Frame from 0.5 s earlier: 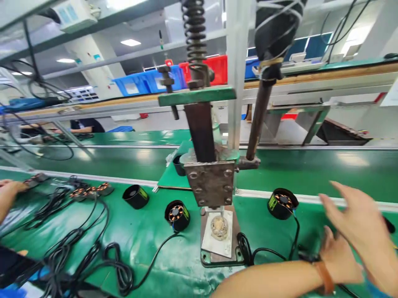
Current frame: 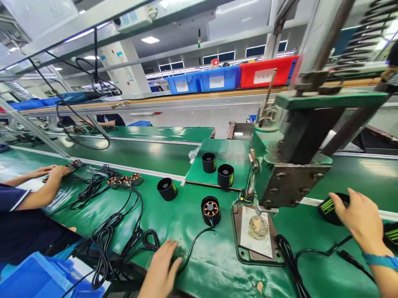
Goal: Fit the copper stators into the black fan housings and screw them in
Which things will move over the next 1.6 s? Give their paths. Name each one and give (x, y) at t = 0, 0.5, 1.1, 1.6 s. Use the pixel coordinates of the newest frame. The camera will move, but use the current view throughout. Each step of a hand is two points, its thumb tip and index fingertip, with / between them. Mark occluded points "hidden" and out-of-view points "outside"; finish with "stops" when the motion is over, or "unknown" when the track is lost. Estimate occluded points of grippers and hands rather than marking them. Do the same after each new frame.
black fan housing with stator and cord: (211, 210) (211, 206) (222, 217) (258, 220)
left hand: (177, 259)/(181, 244) (156, 244)/(166, 240) (171, 204)/(178, 197) (222, 216)/(229, 207)
right hand: (332, 195)/(339, 190) (211, 221)/(219, 196) (212, 227)/(230, 204) (246, 226)/(266, 207)

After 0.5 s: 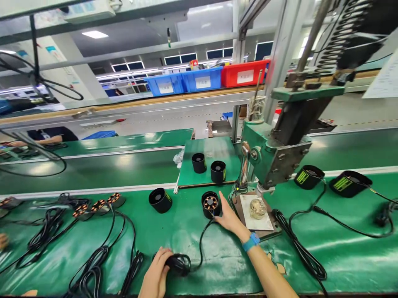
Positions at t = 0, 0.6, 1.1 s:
black fan housing with stator and cord: (211, 204) (229, 209) (260, 201)
left hand: (164, 263)/(174, 254) (177, 213)/(183, 203) (226, 209)/(230, 199)
right hand: (215, 218)/(217, 192) (222, 222)/(232, 196) (250, 211)/(262, 189)

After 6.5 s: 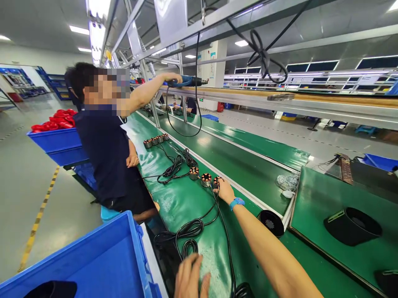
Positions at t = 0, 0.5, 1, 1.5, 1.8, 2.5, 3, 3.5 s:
black fan housing: (271, 223) (271, 223) (271, 223) (271, 223) (265, 229) (302, 274) outside hidden
copper stator with cord: (216, 184) (236, 174) outside (279, 213) (273, 218) (305, 267) outside hidden
left hand: (199, 265)/(197, 249) (187, 231)/(188, 224) (228, 290)/(218, 297) (278, 259)/(269, 242) (276, 240)/(261, 215) (309, 281)/(295, 252) outside unknown
right hand: (216, 189)/(217, 183) (229, 179)/(236, 182) outside (272, 220)/(280, 218) (268, 226)/(274, 223) (300, 277)/(302, 274) outside unknown

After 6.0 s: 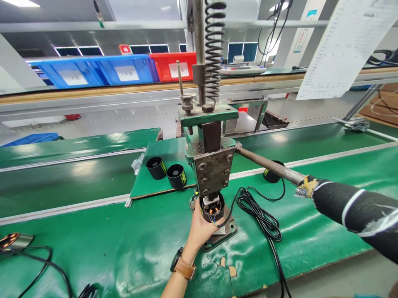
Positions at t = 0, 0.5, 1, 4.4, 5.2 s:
black fan housing: (212, 208) (211, 206) hidden (255, 187) hidden
black fan housing: (177, 176) (177, 176) (177, 176) (177, 176) (169, 207)
copper stator with cord: (14, 242) (14, 242) (14, 242) (175, 169) (167, 198)

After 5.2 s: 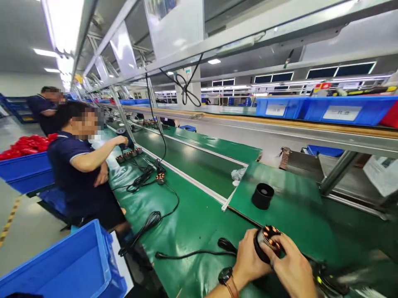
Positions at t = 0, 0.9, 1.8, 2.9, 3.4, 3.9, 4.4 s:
black fan housing: (264, 247) (254, 234) (251, 239) hidden (265, 246) stops
black fan housing: (262, 196) (262, 196) (262, 196) (262, 196) (262, 196) (256, 190) (245, 190)
copper stator with cord: (271, 238) (256, 227) (249, 238) hidden (266, 243) stops
copper stator with cord: (160, 177) (160, 177) (160, 177) (167, 184) (245, 171) (263, 179) (250, 184)
left hand: (273, 256)/(263, 234) (258, 241)/(253, 224) (252, 272)/(246, 270) (159, 220)/(159, 215) (187, 199)/(189, 197) (260, 199)/(255, 183) (252, 197)/(246, 183)
right hand: (262, 241)/(267, 241) (253, 230)/(253, 230) (249, 243)/(254, 230) (166, 190)/(168, 185) (241, 175)/(245, 174) (258, 183)/(263, 182) (245, 191)/(249, 189)

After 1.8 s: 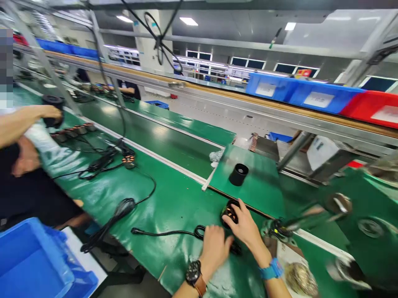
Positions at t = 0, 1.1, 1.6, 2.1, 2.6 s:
black fan housing: (231, 214) hidden (242, 217) stops
black fan housing: (239, 174) (239, 174) (239, 174) (235, 171) (227, 172)
copper stator with cord: (229, 213) hidden (243, 214) stops
copper stator with cord: (129, 161) (140, 170) (229, 154) (243, 162) (234, 166)
left hand: (230, 239)/(225, 237) (134, 209)/(133, 205) (169, 184)/(170, 182) (238, 179)/(233, 166) (232, 178)/(227, 166)
right hand: (229, 217)/(233, 205) (140, 177)/(141, 172) (224, 158)/(227, 158) (238, 165)/(241, 164) (227, 172)/(231, 171)

